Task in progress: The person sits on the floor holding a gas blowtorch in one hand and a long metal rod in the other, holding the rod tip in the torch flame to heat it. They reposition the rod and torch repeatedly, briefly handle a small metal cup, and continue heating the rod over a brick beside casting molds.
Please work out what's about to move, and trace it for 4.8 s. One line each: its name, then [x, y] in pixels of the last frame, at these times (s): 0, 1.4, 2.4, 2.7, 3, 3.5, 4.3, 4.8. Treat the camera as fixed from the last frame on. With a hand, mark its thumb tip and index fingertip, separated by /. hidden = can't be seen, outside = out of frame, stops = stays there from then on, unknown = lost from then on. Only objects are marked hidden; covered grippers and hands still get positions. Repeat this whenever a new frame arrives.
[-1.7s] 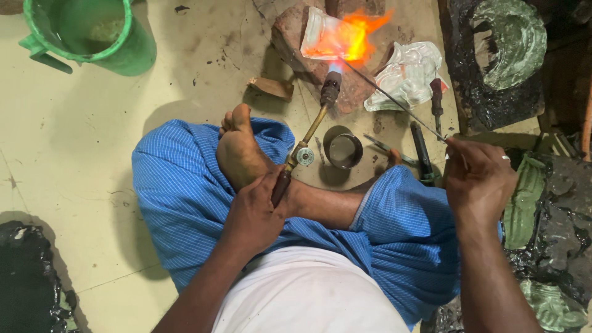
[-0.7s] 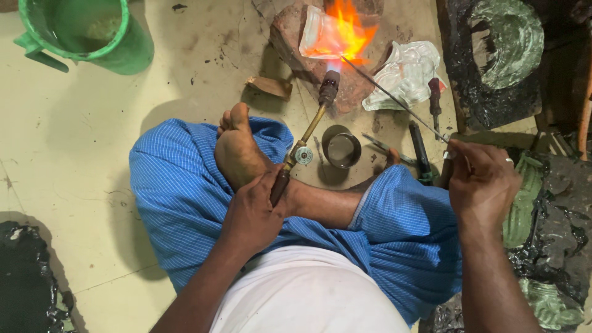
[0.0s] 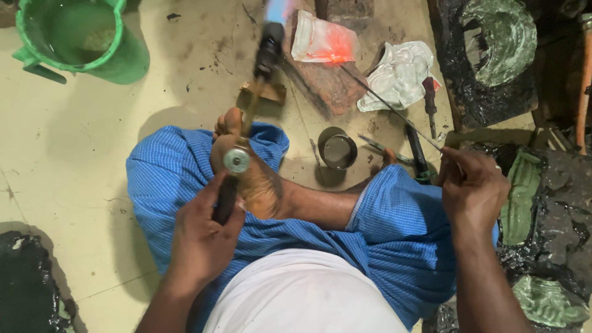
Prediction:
brass gas blowtorch: [245, 130] [299, 151] [299, 151] [298, 151] [290, 149] [228, 136] [227, 136] [356, 175]
long metal rod with looped end: [432, 143] [432, 143] [432, 141] [432, 141] [431, 141] [430, 141] [405, 182] [363, 168]
left hand: [243, 201]/[229, 168] [271, 217]/[268, 178] [271, 217]/[269, 176] [271, 217]/[268, 177] [265, 216]/[264, 181] [228, 214]/[211, 180] [224, 213]/[210, 180] [307, 243]/[304, 202]
right hand: [451, 159]/[447, 153] [448, 154]/[445, 149] [450, 153]/[444, 147] [450, 152]/[445, 148] [448, 153]/[445, 148] [449, 153]/[445, 148] [416, 222]/[422, 206] [321, 252]/[331, 216]

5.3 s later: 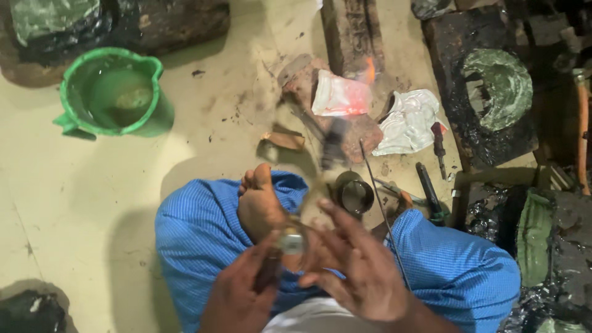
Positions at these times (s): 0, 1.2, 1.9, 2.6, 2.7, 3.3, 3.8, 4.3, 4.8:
brass gas blowtorch: [309, 203] [216, 186] [211, 182] [206, 180] [208, 180] [214, 181] [217, 181] [216, 181] [211, 179]
long metal rod with looped end: [385, 217] [334, 232] stops
curved silver sheet piece: [340, 95] [340, 95] [340, 95] [340, 95] [340, 95] [340, 95] [340, 95] [345, 96] [361, 104]
steel tweezers: [396, 192] [396, 192] [396, 192] [422, 166] [429, 154] [312, 130] [304, 129] [312, 121] [330, 122]
left hand: [274, 279]/[273, 232] [217, 251]/[219, 236] [212, 247]/[211, 218] [212, 244]/[210, 216] [213, 246]/[211, 216] [216, 246]/[215, 217] [217, 245]/[217, 217] [218, 244]/[217, 218] [213, 244]/[212, 216]
right hand: [314, 281]/[324, 230] [335, 245]/[337, 227] [398, 175]/[392, 176] [405, 183]/[408, 166] [418, 166]/[419, 155] [306, 144]/[299, 141] [301, 134]/[288, 131] [302, 121]/[294, 120] [320, 114]/[317, 114]

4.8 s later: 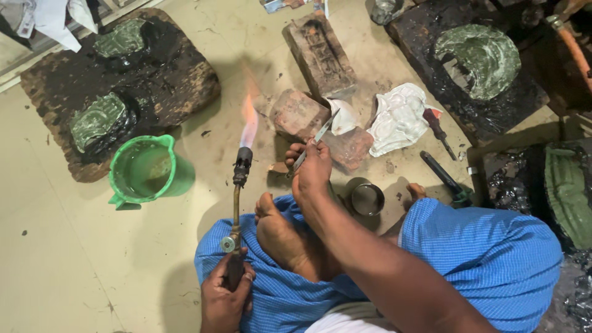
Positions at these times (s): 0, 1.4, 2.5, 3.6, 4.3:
curved silver sheet piece: [342, 117] [324, 119] [316, 128] [301, 134] [301, 142]
steel tweezers: [314, 141] [360, 154] [356, 160] [337, 156] [345, 160]
right hand: [313, 135]/[311, 135] [371, 168]/[364, 162] [366, 174]/[359, 169] [348, 168]/[340, 166] [358, 168]/[355, 159]

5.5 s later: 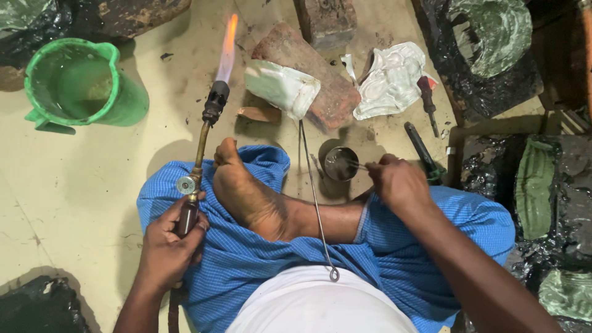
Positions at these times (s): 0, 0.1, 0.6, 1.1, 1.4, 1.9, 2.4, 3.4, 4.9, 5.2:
brass gas blowtorch: [199, 159] [198, 159] [197, 158] [200, 159] [206, 158] [211, 156] [210, 157] [264, 166] [285, 158] [281, 171]
steel tweezers: [364, 167] [366, 167] [363, 168] [368, 165] [367, 125] [319, 89] [314, 89] [394, 157] stops
left hand: [207, 223]/[203, 194] [206, 222]/[204, 195] [205, 224]/[204, 194] [206, 224]/[206, 195] [211, 221]/[210, 192] [214, 220]/[214, 191] [214, 221]/[213, 193] [258, 234]/[251, 202] [275, 232]/[258, 195] [276, 232]/[263, 196]
right hand: [374, 174]/[367, 167] [377, 175]/[372, 165] [375, 176]/[366, 170] [388, 177]/[384, 167] [386, 132]/[383, 118] [351, 99]/[344, 97] [346, 100]/[337, 96] [370, 169]/[371, 153] [258, 182]/[262, 149] [324, 178]/[326, 159]

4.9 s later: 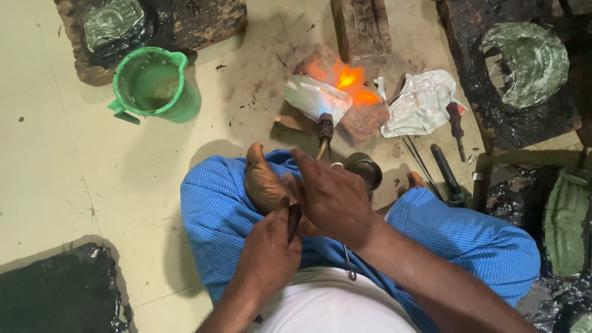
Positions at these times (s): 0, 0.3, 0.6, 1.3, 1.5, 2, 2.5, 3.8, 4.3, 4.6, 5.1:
brass gas blowtorch: [316, 165] [311, 176] [307, 175] stops
long metal rod with looped end: [345, 248] [345, 248] [335, 200] [424, 198] [455, 198] [436, 148] [427, 143] stops
right hand: [290, 182]/[297, 153] [350, 188]/[354, 170] [333, 202]/[339, 178] [413, 244]/[414, 215] [456, 212]/[461, 197] [453, 159]/[443, 149] [437, 152]/[431, 142] stops

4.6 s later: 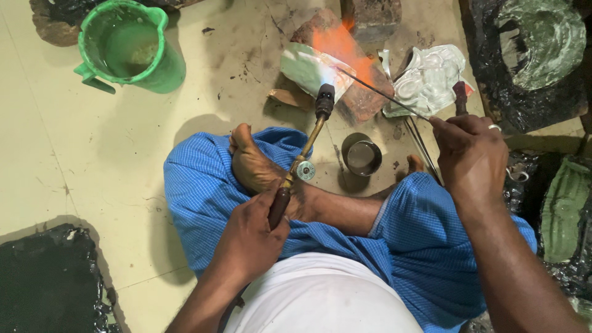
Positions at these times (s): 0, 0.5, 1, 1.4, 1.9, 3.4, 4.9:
left hand: [282, 218]/[277, 178] [282, 218]/[275, 178] [284, 219]/[276, 178] [283, 219]/[275, 179] [282, 220]/[275, 180] [280, 229]/[276, 186] [280, 225]/[274, 185]
right hand: [441, 129]/[433, 123] [439, 131]/[434, 125] [439, 132]/[433, 125] [440, 132]/[435, 125] [441, 133]/[434, 125] [456, 131]/[448, 124] [456, 132]/[451, 126]

